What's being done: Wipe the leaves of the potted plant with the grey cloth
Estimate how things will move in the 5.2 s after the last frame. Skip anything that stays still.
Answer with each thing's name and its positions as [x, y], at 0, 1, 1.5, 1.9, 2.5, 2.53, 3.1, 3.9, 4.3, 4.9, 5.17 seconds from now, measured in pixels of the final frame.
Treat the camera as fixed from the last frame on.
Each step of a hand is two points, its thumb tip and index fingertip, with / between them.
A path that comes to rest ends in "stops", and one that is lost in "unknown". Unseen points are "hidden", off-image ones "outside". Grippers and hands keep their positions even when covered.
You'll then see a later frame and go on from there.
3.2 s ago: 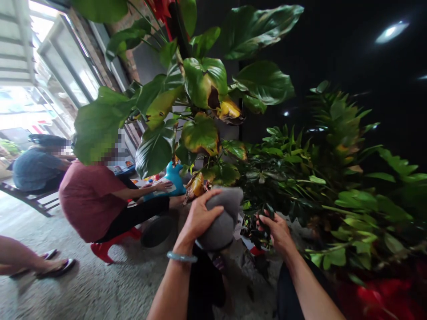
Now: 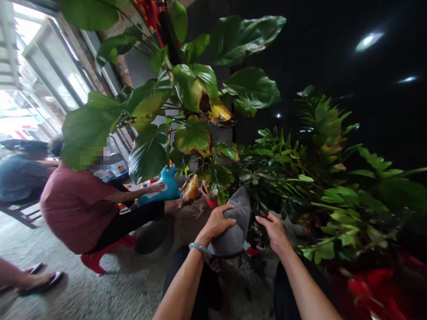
grey cloth: [232, 225] [240, 230] [272, 193] [276, 196] [278, 175] [279, 175] [275, 190] [276, 217] [271, 228] [277, 224] [282, 182]
left hand: [233, 222]/[237, 209] [241, 229]/[244, 213] [269, 194]/[269, 177] [279, 191]/[278, 172] [276, 177]/[275, 160] [276, 183]/[276, 166] [275, 195]/[278, 179] [279, 209]/[282, 192] [277, 223]/[284, 208] [281, 219]/[287, 203] [280, 189]/[280, 173]
right hand: [254, 218]/[257, 214] [278, 218]/[283, 221] [287, 210]/[295, 216] [290, 216]/[296, 220] [283, 223]/[287, 223] [283, 223]/[287, 223] [285, 222]/[293, 225] [287, 224]/[294, 228] unknown

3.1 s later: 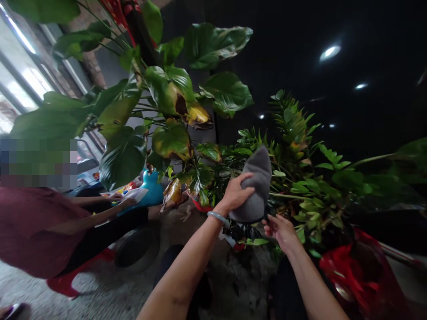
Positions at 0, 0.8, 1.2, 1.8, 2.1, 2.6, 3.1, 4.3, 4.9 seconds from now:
grey cloth: [252, 187] [253, 212] [250, 223] [255, 218] [259, 179] [253, 239] [264, 223] [254, 241] [264, 226]
left hand: [252, 191]/[255, 177] [255, 204]/[258, 188] [255, 217]/[261, 203] [258, 213]/[263, 198] [256, 185]/[256, 171] [255, 234]/[261, 217] [263, 220]/[260, 197] [231, 209]/[230, 214] [232, 209]/[229, 219]

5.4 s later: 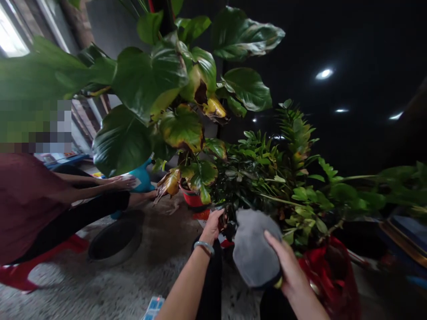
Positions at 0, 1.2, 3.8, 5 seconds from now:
grey cloth: [257, 249] [260, 231] [236, 266] [253, 215]
left hand: [227, 205]/[223, 213] [223, 208]/[222, 212] [225, 211]/[222, 215] [220, 210]/[215, 213]
right hand: [264, 231]/[260, 231] [266, 215]/[262, 212] [245, 235]/[244, 239] unknown

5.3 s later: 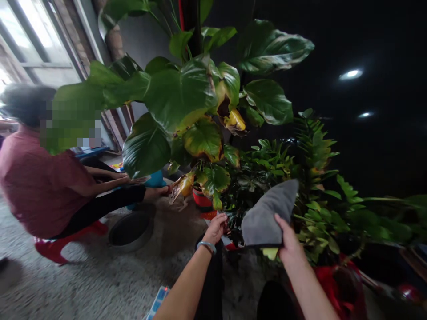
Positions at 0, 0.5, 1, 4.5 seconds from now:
grey cloth: [268, 219] [276, 211] [275, 207] [242, 202]
right hand: [271, 214]/[271, 218] [276, 212]/[275, 213] [276, 207]/[276, 209] [241, 201]/[238, 197]

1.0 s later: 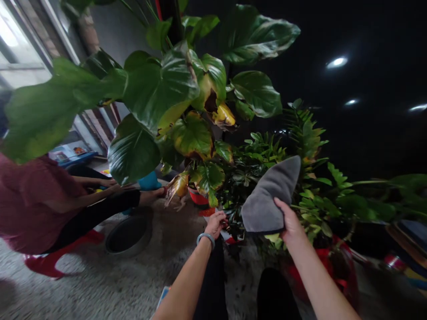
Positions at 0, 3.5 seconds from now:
grey cloth: [270, 200] [237, 198]
left hand: [228, 216]/[223, 215] [220, 211]/[218, 214]
right hand: [271, 199]/[270, 202] [236, 197]/[233, 193]

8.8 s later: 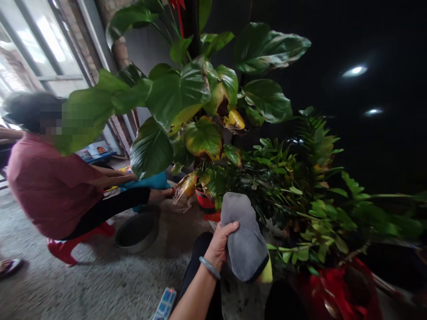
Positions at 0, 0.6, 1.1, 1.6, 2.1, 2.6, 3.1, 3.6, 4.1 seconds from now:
grey cloth: [244, 237] [250, 242] [303, 195] [295, 204] [290, 204] [280, 209] [284, 193] [278, 201] [266, 217]
left hand: [240, 225]/[234, 219] [249, 228]/[241, 223] [242, 215]/[239, 212] [238, 217]/[240, 214] stops

